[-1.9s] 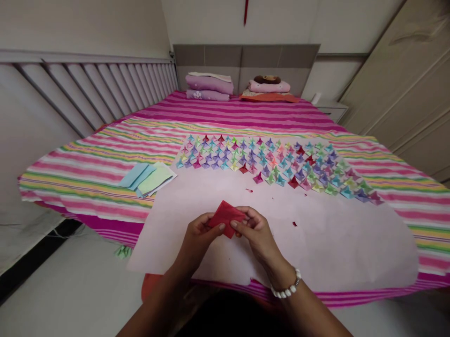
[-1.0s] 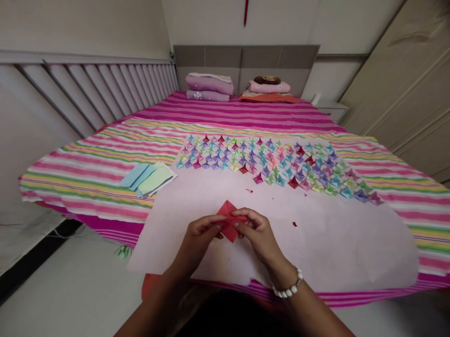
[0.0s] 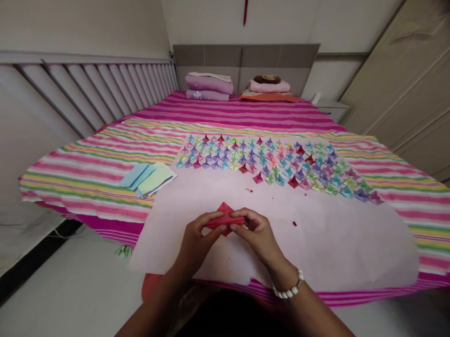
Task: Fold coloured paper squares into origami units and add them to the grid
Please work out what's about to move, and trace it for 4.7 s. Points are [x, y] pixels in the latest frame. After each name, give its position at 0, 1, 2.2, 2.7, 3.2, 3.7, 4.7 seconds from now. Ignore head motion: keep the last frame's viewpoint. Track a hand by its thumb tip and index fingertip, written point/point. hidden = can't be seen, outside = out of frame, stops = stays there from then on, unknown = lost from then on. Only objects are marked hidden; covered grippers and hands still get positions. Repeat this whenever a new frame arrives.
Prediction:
red origami paper: [226, 219] [225, 227] [216, 212] [227, 224] [230, 227] [228, 223] [226, 221]
left hand: [225, 226]/[224, 214] [224, 225]/[219, 219] [217, 213]/[215, 217] [224, 221]/[229, 213] [223, 223]/[225, 213] [223, 222]/[217, 208] [231, 225]/[228, 216]
right hand: [230, 225]/[231, 215] [228, 225]/[229, 225] [236, 219]/[237, 225] [232, 222]/[231, 215] [232, 224]/[230, 215] [232, 220]/[229, 216] [232, 224]/[224, 216]

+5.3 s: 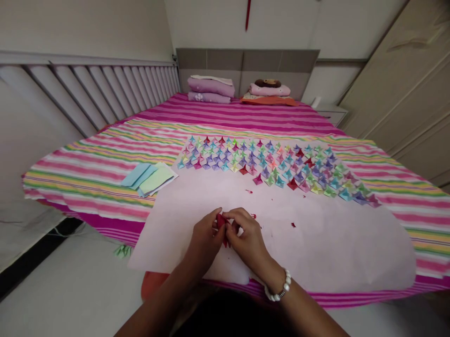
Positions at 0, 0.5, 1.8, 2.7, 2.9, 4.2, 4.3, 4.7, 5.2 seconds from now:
left hand: [225, 225]/[224, 209] [221, 219]/[215, 205] [216, 224]/[224, 211] [222, 226]/[222, 208] [220, 226]/[225, 213] [222, 225]/[219, 208] [223, 224]/[218, 205] [224, 226]/[223, 220] [231, 234]/[228, 222]
right hand: [231, 224]/[220, 219] [224, 228]/[223, 212] [232, 224]/[223, 220] [230, 223]/[224, 219] [229, 221]/[226, 219] [226, 223]/[228, 221] stops

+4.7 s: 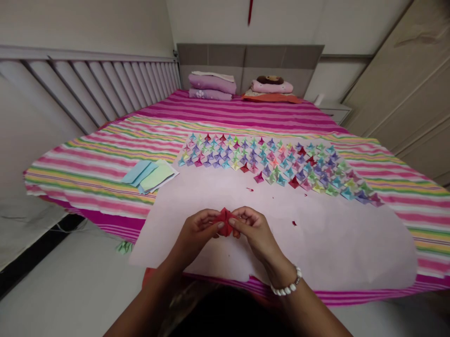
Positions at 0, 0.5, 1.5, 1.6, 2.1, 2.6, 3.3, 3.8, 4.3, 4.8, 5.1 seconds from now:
left hand: [225, 224]/[224, 217] [232, 231]/[229, 220] [230, 227]/[228, 224] [231, 228]/[226, 224] [230, 228]/[227, 227] [229, 227]/[223, 206] [222, 217]/[224, 207] [230, 220]/[225, 208] [225, 224]/[226, 222] [218, 211]/[229, 215] [225, 221]/[226, 220]
right hand: [228, 220]/[230, 218] [227, 221]/[231, 218] [233, 223]/[230, 218] [233, 221]/[229, 216] [229, 222]/[231, 205] [231, 220]/[234, 205] [232, 217]/[234, 201] [233, 214]/[237, 201] [235, 223]/[232, 204] [236, 218]/[239, 216] [233, 220]/[236, 218]

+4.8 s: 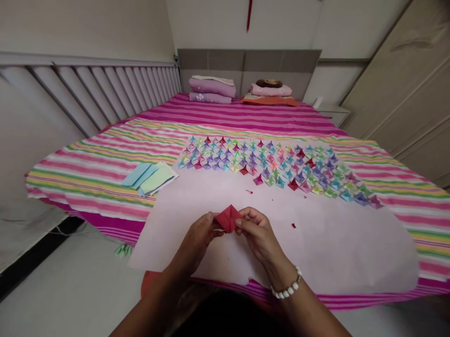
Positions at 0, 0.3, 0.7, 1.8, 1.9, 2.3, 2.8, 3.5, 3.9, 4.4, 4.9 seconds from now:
red origami paper: [229, 219] [227, 220] [228, 227] [223, 222] [224, 220] [228, 220] [228, 227] [230, 229] [230, 223] [231, 224] [235, 223]
left hand: [217, 214]/[228, 218] [224, 224]/[226, 222] [220, 222]/[226, 219] [217, 214]/[222, 220] [219, 215]/[224, 214] [225, 221]/[225, 220] [226, 225]/[226, 226] [225, 225]/[224, 219] [225, 222]/[224, 220] [225, 225]/[230, 219] [230, 232]/[238, 222]
right hand: [235, 220]/[238, 219] [232, 222]/[235, 220] [235, 223]/[235, 219] [232, 219]/[231, 221] [233, 217]/[232, 218] [235, 217]/[231, 222] [231, 220]/[229, 220] [232, 225]/[228, 218] [230, 223]/[227, 221] [233, 222]/[229, 220] [234, 219]/[232, 215]

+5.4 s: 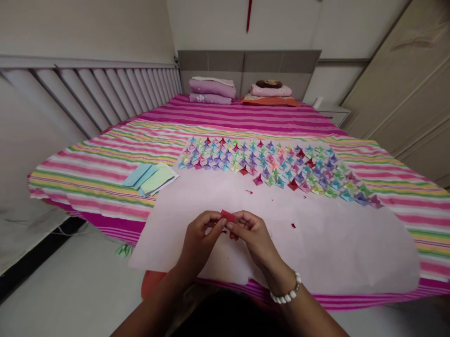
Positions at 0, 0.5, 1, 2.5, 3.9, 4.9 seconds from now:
red origami paper: [229, 217] [229, 222] [226, 225] [227, 223] [227, 219] [231, 228]
left hand: [225, 220]/[226, 219] [228, 216]/[226, 228] [227, 213]/[225, 231] [229, 226]/[225, 223] [228, 224]/[220, 209] [227, 230]/[228, 226]
right hand: [225, 225]/[227, 220] [222, 227]/[225, 233] [222, 230]/[225, 234] [226, 226]/[228, 223] [227, 225]/[231, 210] [233, 227]/[227, 215]

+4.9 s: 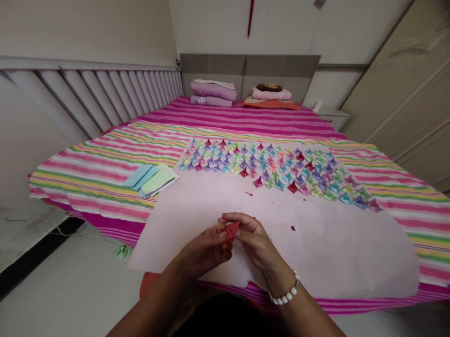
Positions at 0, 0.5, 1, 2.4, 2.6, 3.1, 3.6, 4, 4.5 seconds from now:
red origami paper: [231, 230] [229, 224] [226, 224] [230, 224] [230, 227] [232, 216] [238, 203] [239, 199] [239, 196]
left hand: [227, 232]/[228, 228] [222, 219]/[227, 218] [225, 224]/[224, 223] [230, 225]/[229, 229] [230, 223]/[228, 229] [233, 209]/[228, 219] [233, 199]/[232, 205] [237, 199]/[240, 198] [236, 196]/[239, 197]
right hand: [233, 229]/[227, 217] [233, 225]/[236, 223] [229, 227]/[229, 223] [230, 224]/[233, 229] [233, 220]/[233, 228] [238, 215]/[234, 211] [244, 203]/[241, 204] [243, 198]/[242, 198] [243, 195]/[240, 196]

